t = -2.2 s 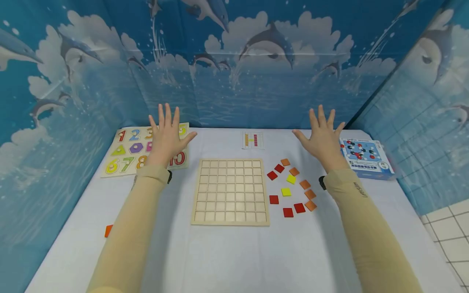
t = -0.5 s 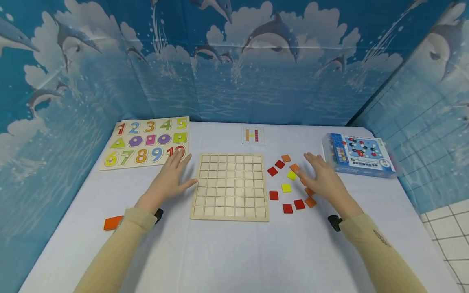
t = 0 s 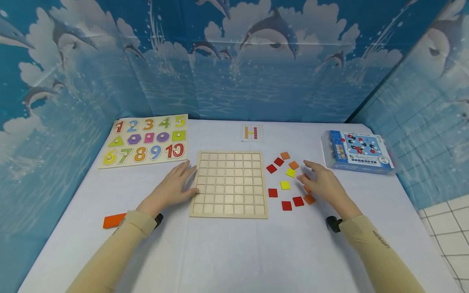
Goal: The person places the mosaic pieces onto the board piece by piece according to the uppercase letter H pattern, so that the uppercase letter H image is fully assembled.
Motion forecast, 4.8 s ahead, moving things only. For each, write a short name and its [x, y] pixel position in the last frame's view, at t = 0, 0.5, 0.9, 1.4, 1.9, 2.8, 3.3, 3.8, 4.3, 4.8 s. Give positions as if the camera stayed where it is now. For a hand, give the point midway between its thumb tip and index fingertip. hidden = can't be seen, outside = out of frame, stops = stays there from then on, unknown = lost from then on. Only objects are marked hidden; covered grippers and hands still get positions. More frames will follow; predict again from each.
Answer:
orange square tile: [303, 178] [303, 177] [304, 177] [295, 170] [236, 163] [211, 164] stops
right hand: [308, 170] [308, 175] [309, 177] [300, 169] [242, 161] [219, 162] [224, 159] [275, 166] [310, 175] [314, 183]

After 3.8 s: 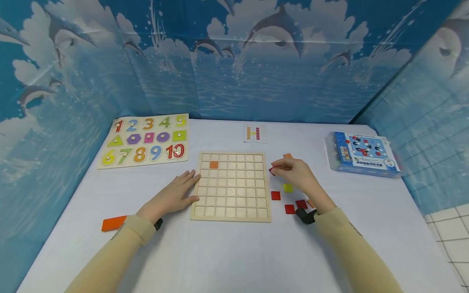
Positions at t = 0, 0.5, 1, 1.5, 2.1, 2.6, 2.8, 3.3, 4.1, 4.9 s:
orange square tile: [313, 191] [313, 191] [313, 191] [312, 190] [302, 179] [247, 172] [231, 170] [214, 171] stops
right hand: [279, 168] [315, 177] [318, 185] [316, 187] [306, 178] [253, 170] [237, 168] [221, 170] [224, 173] [295, 175]

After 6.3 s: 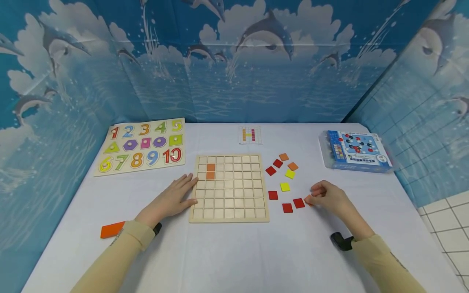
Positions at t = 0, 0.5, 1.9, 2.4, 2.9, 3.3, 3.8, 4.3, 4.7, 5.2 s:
orange square tile: [309, 199] [310, 198] [227, 179] [211, 182] stops
right hand: [317, 196] [316, 198] [234, 177] [217, 180] [216, 182] [216, 182] [222, 179] [266, 160] [298, 159] [303, 160]

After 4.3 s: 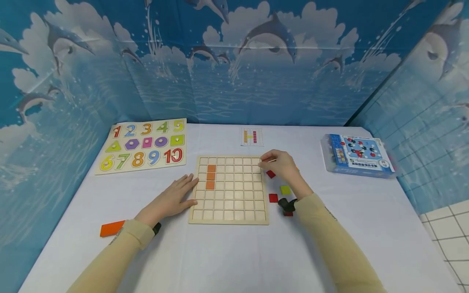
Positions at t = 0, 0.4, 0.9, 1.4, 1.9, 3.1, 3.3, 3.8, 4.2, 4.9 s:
orange square tile: [294, 169] [294, 169] [294, 169] [294, 170] [294, 169] [242, 184] [230, 189] [212, 194] stops
right hand: [267, 162] [299, 161] [304, 163] [300, 166] [299, 167] [249, 182] [237, 186] [218, 191] stops

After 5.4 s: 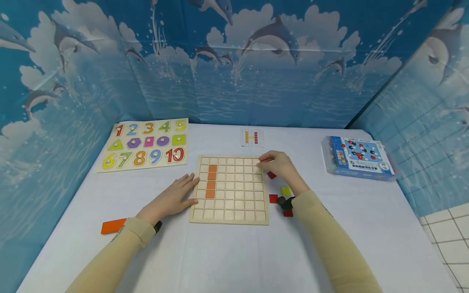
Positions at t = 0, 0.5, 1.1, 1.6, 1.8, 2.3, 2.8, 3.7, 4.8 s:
orange square tile: [286, 161] [286, 161] [286, 161] [287, 160] [286, 160] [290, 161] [280, 164] [218, 197] [210, 204]
right hand: [265, 163] [294, 154] [294, 155] [291, 158] [292, 159] [297, 161] [288, 163] [227, 196] [218, 202]

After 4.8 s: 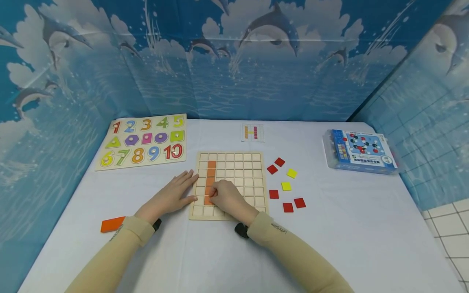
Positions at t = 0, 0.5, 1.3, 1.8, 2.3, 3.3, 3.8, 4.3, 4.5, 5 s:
yellow square tile: [292, 173] [292, 173] [292, 173] [292, 173] [291, 173] [292, 173] [275, 170] [233, 174] [224, 177] [220, 180]
right hand: [217, 200] [228, 193] [294, 170] [301, 168] [300, 168] [299, 174] [284, 169] [242, 173] [233, 175] [227, 177]

